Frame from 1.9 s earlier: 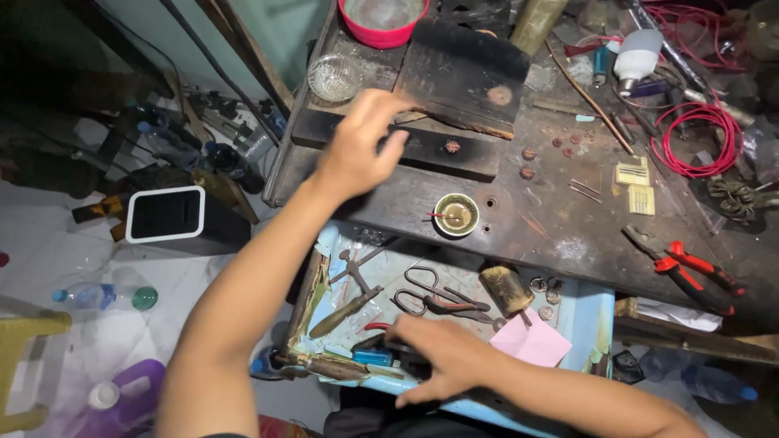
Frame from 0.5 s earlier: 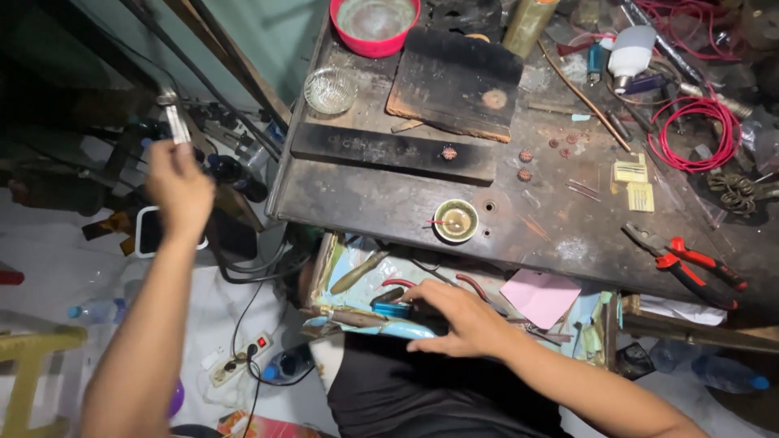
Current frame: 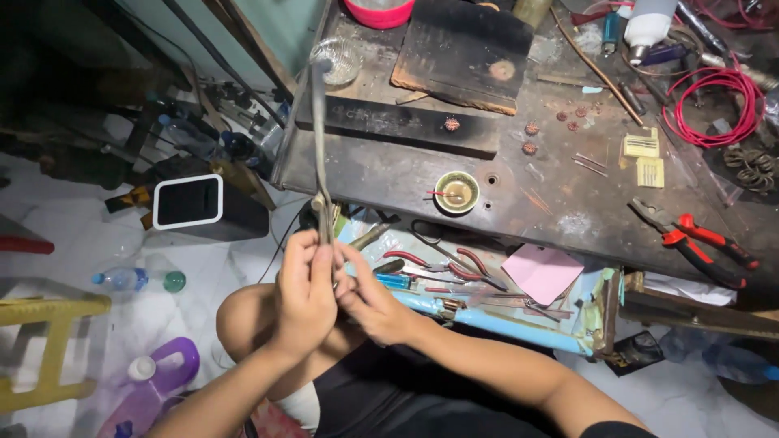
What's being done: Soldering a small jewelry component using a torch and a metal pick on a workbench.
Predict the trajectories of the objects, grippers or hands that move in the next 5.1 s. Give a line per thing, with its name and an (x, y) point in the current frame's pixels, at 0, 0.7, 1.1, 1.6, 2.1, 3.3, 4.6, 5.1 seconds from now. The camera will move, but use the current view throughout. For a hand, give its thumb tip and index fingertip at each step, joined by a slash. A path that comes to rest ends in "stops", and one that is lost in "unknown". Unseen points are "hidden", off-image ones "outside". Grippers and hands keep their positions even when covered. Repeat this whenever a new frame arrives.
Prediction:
metal gas soldering torch: (323, 195) (443, 214) (490, 253) (499, 259) (483, 226) (468, 234) (411, 199) (412, 195)
teal lighter: (392, 281) (392, 281) (392, 281) (404, 277) (415, 202) (462, 180) hidden (404, 254)
left hand: (321, 248)/(331, 240) (399, 244)/(390, 259) (397, 279)/(399, 264) (405, 271)/(392, 276) (427, 197)/(428, 198) (455, 157)/(468, 192) (400, 220)/(404, 197) (401, 220)/(406, 195)
right hand: (341, 291)/(335, 247) (417, 285)/(419, 245) (445, 313)/(450, 283) (450, 317)/(463, 283) (456, 286)/(453, 268) (439, 305)/(479, 244) (465, 252)/(464, 242) (495, 213)/(500, 226)

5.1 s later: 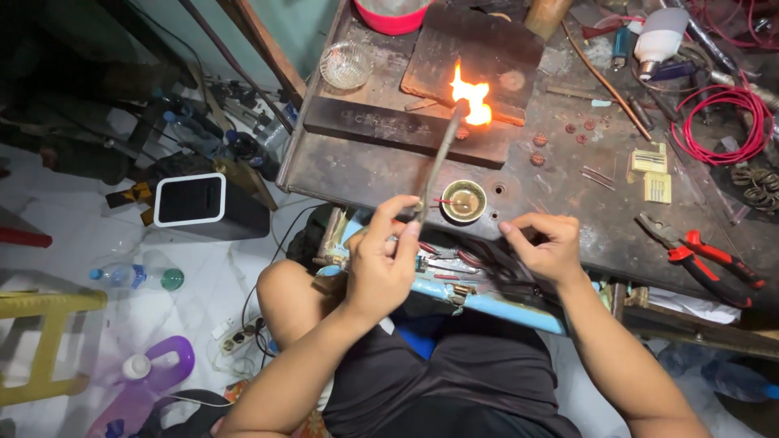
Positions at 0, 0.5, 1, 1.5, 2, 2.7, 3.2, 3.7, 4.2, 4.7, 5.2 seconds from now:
metal gas soldering torch: (422, 203) (425, 201) (410, 197) (421, 224) (417, 219) (427, 215) (410, 210) (413, 194) (407, 206) (422, 222) (431, 218)
left hand: (411, 227)/(416, 203) (413, 225)/(421, 200) (396, 221)/(404, 197) (406, 248)/(415, 223) (403, 246)/(412, 220) (411, 240)/(422, 217) (395, 236)/(404, 214) (401, 220)/(412, 196) (392, 231)/(403, 207) (405, 250)/(416, 227) (414, 244)/(428, 221)
right hand: (503, 223)/(507, 236) (514, 211)/(513, 234) stops

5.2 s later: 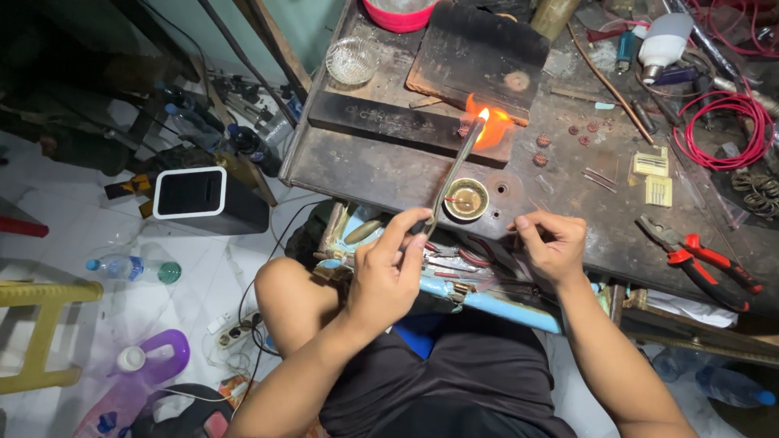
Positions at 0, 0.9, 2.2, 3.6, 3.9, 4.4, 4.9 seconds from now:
metal gas soldering torch: (435, 214) (399, 184) (417, 209) (416, 202) (424, 190) (428, 197) (403, 195)
left hand: (417, 239)/(431, 217) (387, 208)/(395, 182) (401, 234)/(411, 210) (400, 228)/(412, 201) (413, 215)/(419, 189) (414, 224)/(423, 202) (389, 222)/(397, 195)
right hand: (518, 210)/(513, 231) (519, 209)/(515, 233) (549, 192)/(550, 179) (424, 302)/(420, 288) (380, 346)/(372, 311) (374, 332)/(364, 315) (370, 330)/(366, 316)

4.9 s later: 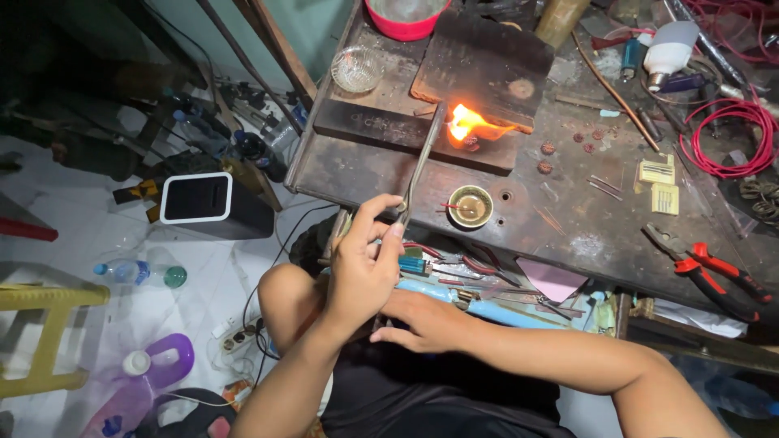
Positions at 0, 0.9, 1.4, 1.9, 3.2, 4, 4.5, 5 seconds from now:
metal gas soldering torch: (407, 202) (429, 203) (402, 191) (401, 212) (405, 204) (399, 184) (410, 217) (447, 231)
left hand: (392, 229)/(401, 202) (417, 229)/(423, 204) (389, 216)/(396, 190) (388, 235)/(393, 207) (389, 228)/(397, 203) (387, 207)/(395, 182) (395, 241)/(403, 216) (431, 254)/(447, 234)
right hand: (373, 336)/(370, 322) (379, 338)/(379, 323) (375, 335)/(382, 318) (372, 347)/(383, 325) (436, 281)/(440, 269) (502, 214)/(509, 237) (505, 217)/(512, 241) (506, 219)/(509, 242)

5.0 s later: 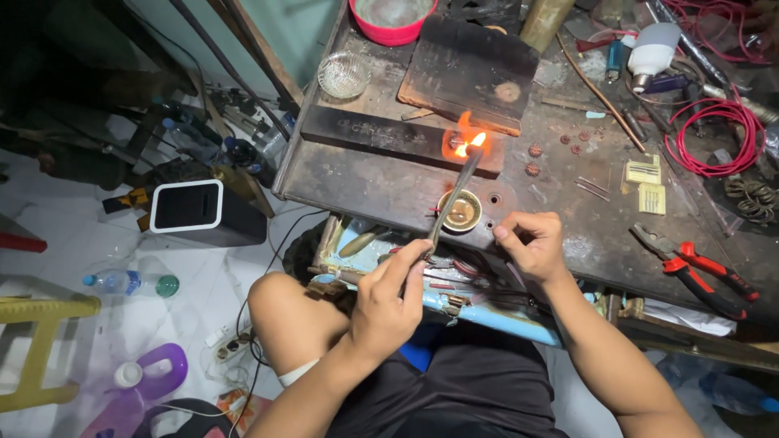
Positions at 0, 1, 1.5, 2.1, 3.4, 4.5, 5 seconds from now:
metal gas soldering torch: (435, 237) (392, 217) (415, 225) (385, 224) (381, 222) (376, 223) (358, 197)
left hand: (419, 261)/(435, 241) (381, 239)/(384, 214) (402, 247)/(411, 222) (376, 246)/(377, 220) (370, 244)/(370, 219) (367, 243)/(364, 219) (352, 211)/(346, 188)

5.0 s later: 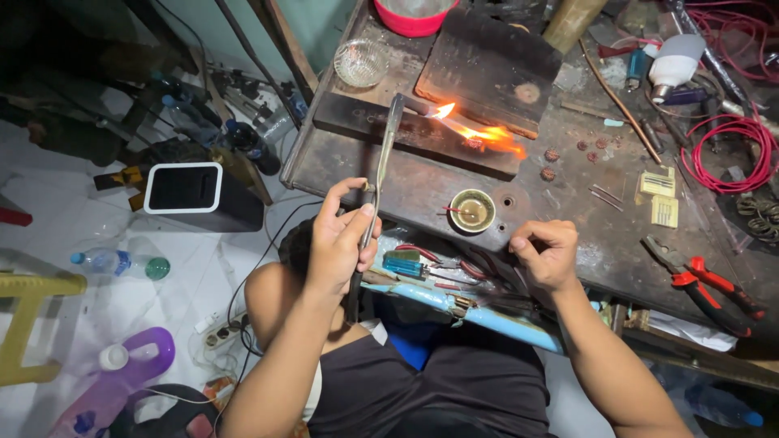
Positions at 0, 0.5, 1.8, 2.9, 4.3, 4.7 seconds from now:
metal gas soldering torch: (374, 192) (409, 233) (389, 213) (393, 212) stops
left hand: (368, 206)/(362, 182) (400, 255)/(399, 230) (380, 232)/(374, 206) (385, 231)/(382, 206) stops

